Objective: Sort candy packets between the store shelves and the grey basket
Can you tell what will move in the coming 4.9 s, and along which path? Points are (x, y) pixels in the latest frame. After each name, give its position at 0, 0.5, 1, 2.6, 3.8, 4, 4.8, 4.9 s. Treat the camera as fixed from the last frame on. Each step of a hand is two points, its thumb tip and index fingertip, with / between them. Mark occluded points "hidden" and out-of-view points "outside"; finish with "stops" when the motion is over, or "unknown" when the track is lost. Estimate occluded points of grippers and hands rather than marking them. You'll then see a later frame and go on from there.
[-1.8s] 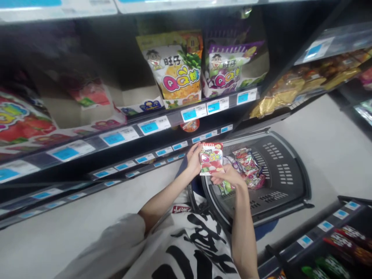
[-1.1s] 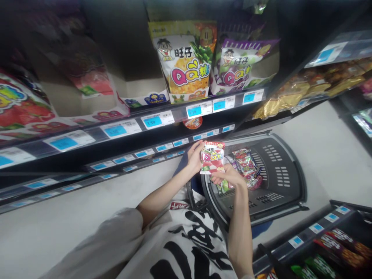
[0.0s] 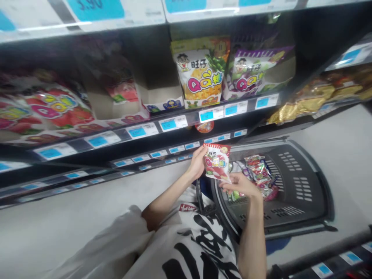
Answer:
red and white QQ candy packet: (217, 162) (182, 158) (178, 158) (213, 165) outside outside outside outside
left hand: (208, 145)/(209, 147) (191, 142)/(197, 146) (178, 138)/(194, 145) (208, 158)/(209, 150) outside outside outside (17, 118)/(22, 121)
right hand: (222, 187)/(220, 184) (223, 182)/(219, 178) (223, 182)/(219, 178) (215, 174)/(217, 168) unknown

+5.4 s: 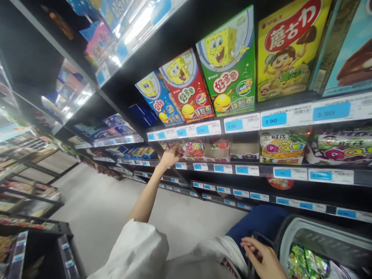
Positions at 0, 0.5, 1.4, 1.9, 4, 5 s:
left hand: (178, 155)/(181, 151) (175, 155)/(181, 153) (312, 259)/(314, 263) (301, 255)/(306, 258) (306, 257)/(313, 257) (304, 239)/(304, 227)
right hand: (245, 247)/(240, 242) (244, 246)/(240, 241) (241, 270)/(236, 265) (336, 276)/(323, 272) outside (361, 264)/(357, 266)

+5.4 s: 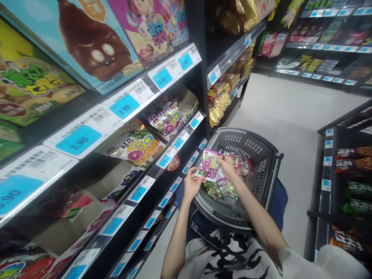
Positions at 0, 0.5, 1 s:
left hand: (205, 176)/(198, 169) (205, 175)/(203, 169) (188, 128)/(182, 124)

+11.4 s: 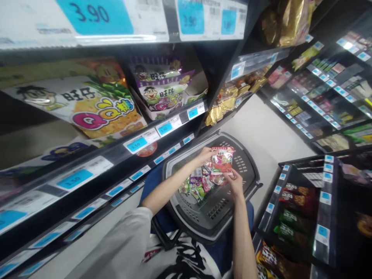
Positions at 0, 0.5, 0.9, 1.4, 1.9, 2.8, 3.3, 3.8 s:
red strawberry QQ candy packet: (222, 160) (220, 159) (224, 158) (235, 161) (233, 158) (230, 158) (230, 160) (226, 146)
left hand: (223, 151)/(218, 156) (221, 150)/(216, 155) (224, 149)/(220, 155) (235, 153)/(231, 157) unknown
right hand: (223, 174)/(225, 168) (220, 171)/(224, 164) (219, 169)/(222, 168) (234, 156)/(233, 155) (235, 152)/(234, 152) (236, 154)/(232, 151) unknown

